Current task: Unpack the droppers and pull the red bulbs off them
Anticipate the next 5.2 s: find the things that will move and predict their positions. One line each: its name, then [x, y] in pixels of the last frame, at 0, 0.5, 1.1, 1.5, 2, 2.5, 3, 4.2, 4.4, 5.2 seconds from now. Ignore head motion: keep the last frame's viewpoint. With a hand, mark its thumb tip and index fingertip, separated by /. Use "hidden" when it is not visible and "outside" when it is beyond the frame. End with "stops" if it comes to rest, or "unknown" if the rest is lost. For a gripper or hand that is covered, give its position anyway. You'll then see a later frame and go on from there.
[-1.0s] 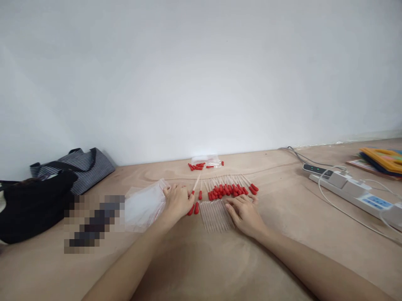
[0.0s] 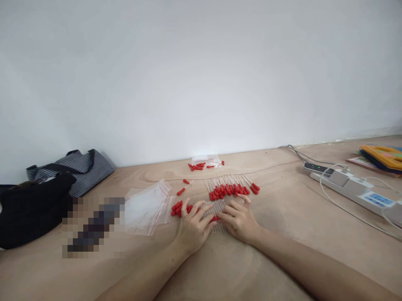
glass dropper with red bulb: [215, 218] [215, 219] [205, 209] [182, 202] hidden hidden hidden hidden hidden hidden
glass dropper with red bulb: [181, 191] [181, 191] [181, 191] [181, 191] [181, 191] [181, 191] [187, 189] [211, 213] [213, 213] [215, 216]
glass dropper with red bulb: [186, 181] [186, 181] [186, 181] [186, 181] [186, 181] [186, 180] hidden [195, 191] stops
left hand: [215, 219]/[216, 217] [214, 218]/[216, 218] [203, 210]/[205, 209] [187, 201]/[181, 202] [184, 186]/[181, 187] [183, 181]/[184, 181] [188, 196]/[187, 198] [213, 213]/[211, 213] [214, 213]/[213, 211] [212, 215]/[213, 217]
right hand: [221, 215]/[218, 218] [225, 215]/[216, 216] [235, 207]/[226, 200] [239, 208]/[227, 205] [231, 207]/[225, 210] [230, 208]/[224, 212] [228, 208]/[224, 212] [219, 213]/[214, 209] [222, 210]/[216, 211] [228, 213]/[212, 212]

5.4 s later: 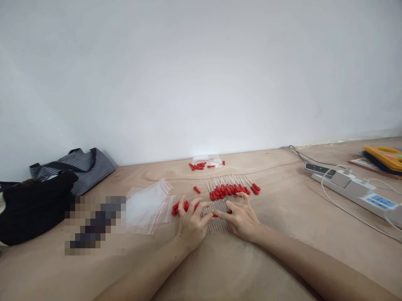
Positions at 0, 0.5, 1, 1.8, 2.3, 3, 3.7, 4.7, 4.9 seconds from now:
glass dropper with red bulb: [215, 215] [213, 214] [184, 193] hidden hidden hidden hidden hidden hidden
glass dropper with red bulb: [197, 190] [197, 190] [197, 190] [195, 192] [189, 189] [218, 190] [205, 214] [214, 218] [213, 216]
left hand: [213, 215]/[213, 217] [210, 213]/[211, 214] [187, 193]/[184, 193] [193, 191]/[196, 193] [191, 192]/[192, 193] [222, 185]/[215, 195] [203, 215]/[202, 217] [214, 217]/[213, 217] [213, 216]/[213, 216]
right hand: [229, 213]/[211, 211] [228, 213]/[210, 210] [237, 203]/[233, 205] [233, 205]/[230, 206] [234, 202]/[230, 205] [237, 199]/[234, 200] [225, 212]/[219, 199] [227, 215]/[217, 215] [227, 213]/[217, 214]

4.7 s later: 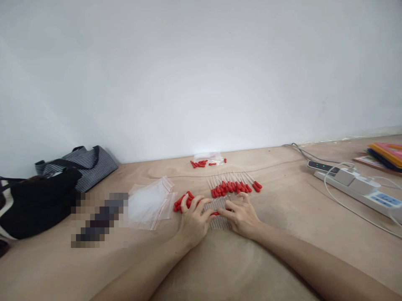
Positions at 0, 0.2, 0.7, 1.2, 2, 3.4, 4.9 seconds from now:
glass dropper with red bulb: [215, 214] [215, 213] [206, 208] [181, 190] hidden hidden hidden
glass dropper with red bulb: hidden hidden hidden hidden [214, 191] [212, 213] [211, 212]
left hand: [215, 213]/[214, 214] [215, 213]/[214, 213] [206, 208]/[207, 209] [182, 189]/[178, 194] [219, 191]/[216, 188] [213, 215]/[215, 214] [210, 214]/[211, 217]
right hand: [228, 211]/[219, 212] [228, 210]/[219, 211] [234, 201]/[231, 202] [245, 200]/[236, 201] [239, 196]/[234, 196] [222, 212]/[220, 213] [232, 211]/[213, 208]

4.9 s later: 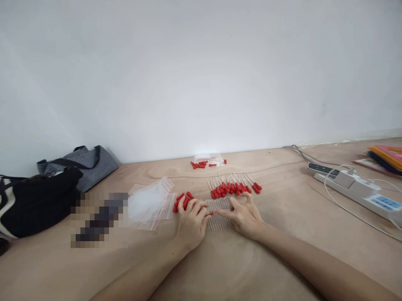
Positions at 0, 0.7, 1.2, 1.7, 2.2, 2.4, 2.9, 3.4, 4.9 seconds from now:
glass dropper with red bulb: [211, 213] [171, 197] hidden hidden hidden hidden hidden hidden hidden
glass dropper with red bulb: hidden hidden hidden hidden hidden [217, 186] [199, 196] [214, 214] [197, 203]
bunch of red-bulb droppers: hidden [216, 194] [216, 194] [223, 188] [220, 189] [218, 190] [212, 194] stops
left hand: [210, 215]/[211, 218] [176, 194]/[172, 198] [196, 192]/[194, 191] [227, 187]/[225, 187] [223, 187]/[220, 186] [219, 186]/[218, 186] [195, 199]/[197, 198] [207, 216]/[210, 216] [196, 204]/[196, 203]
right hand: [231, 212]/[213, 209] [235, 202]/[233, 208] [233, 202]/[229, 193] [233, 202]/[229, 193] [232, 203]/[228, 195] [232, 203]/[228, 197] [231, 204]/[228, 195] [224, 215]/[220, 214] [243, 202]/[235, 197]

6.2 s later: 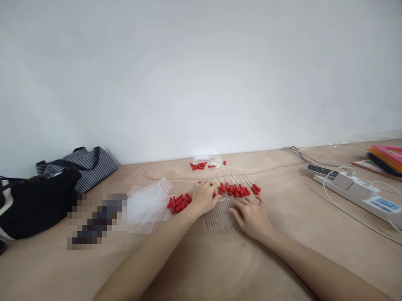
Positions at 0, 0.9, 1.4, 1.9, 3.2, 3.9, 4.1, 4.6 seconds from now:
glass dropper with red bulb: [214, 194] [211, 211] [213, 218] [215, 222] hidden hidden hidden hidden
glass dropper with red bulb: hidden hidden hidden hidden [192, 193] [199, 200] [206, 213] [213, 219]
left hand: [219, 196]/[219, 189] [204, 216]/[209, 214] [215, 220]/[216, 217] [213, 220]/[214, 223] [200, 191]/[195, 197] [199, 199]/[198, 203] [209, 214]/[206, 217] [214, 219]/[214, 220]
right hand: [233, 207]/[232, 207] [225, 212]/[221, 200] [223, 215]/[218, 216] [225, 219]/[218, 220] [237, 206]/[235, 211] [236, 202]/[231, 196] [227, 212]/[222, 201] [221, 217]/[216, 215]

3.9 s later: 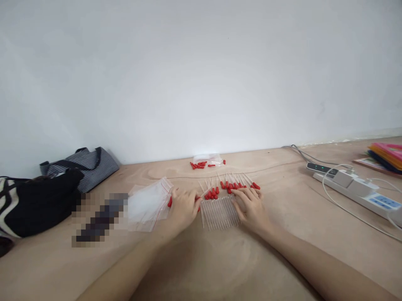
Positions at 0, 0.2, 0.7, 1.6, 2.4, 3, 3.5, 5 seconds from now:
glass dropper with red bulb: [199, 199] [206, 212] [213, 217] [214, 220] [166, 199] [162, 199] hidden hidden
glass dropper with red bulb: hidden hidden hidden hidden hidden hidden [199, 191] [209, 217]
left hand: [199, 198]/[198, 202] [208, 212]/[206, 215] [213, 217]/[213, 218] [213, 219]/[211, 221] [170, 194]/[166, 196] [162, 192]/[160, 201] [200, 189]/[197, 194] [213, 218]/[212, 217]
right hand: [235, 200]/[231, 194] [226, 210]/[221, 199] [220, 215]/[216, 213] [226, 218]/[218, 219] [248, 205]/[240, 203] [241, 200]/[237, 202] [238, 201]/[235, 204] [220, 214]/[217, 212]

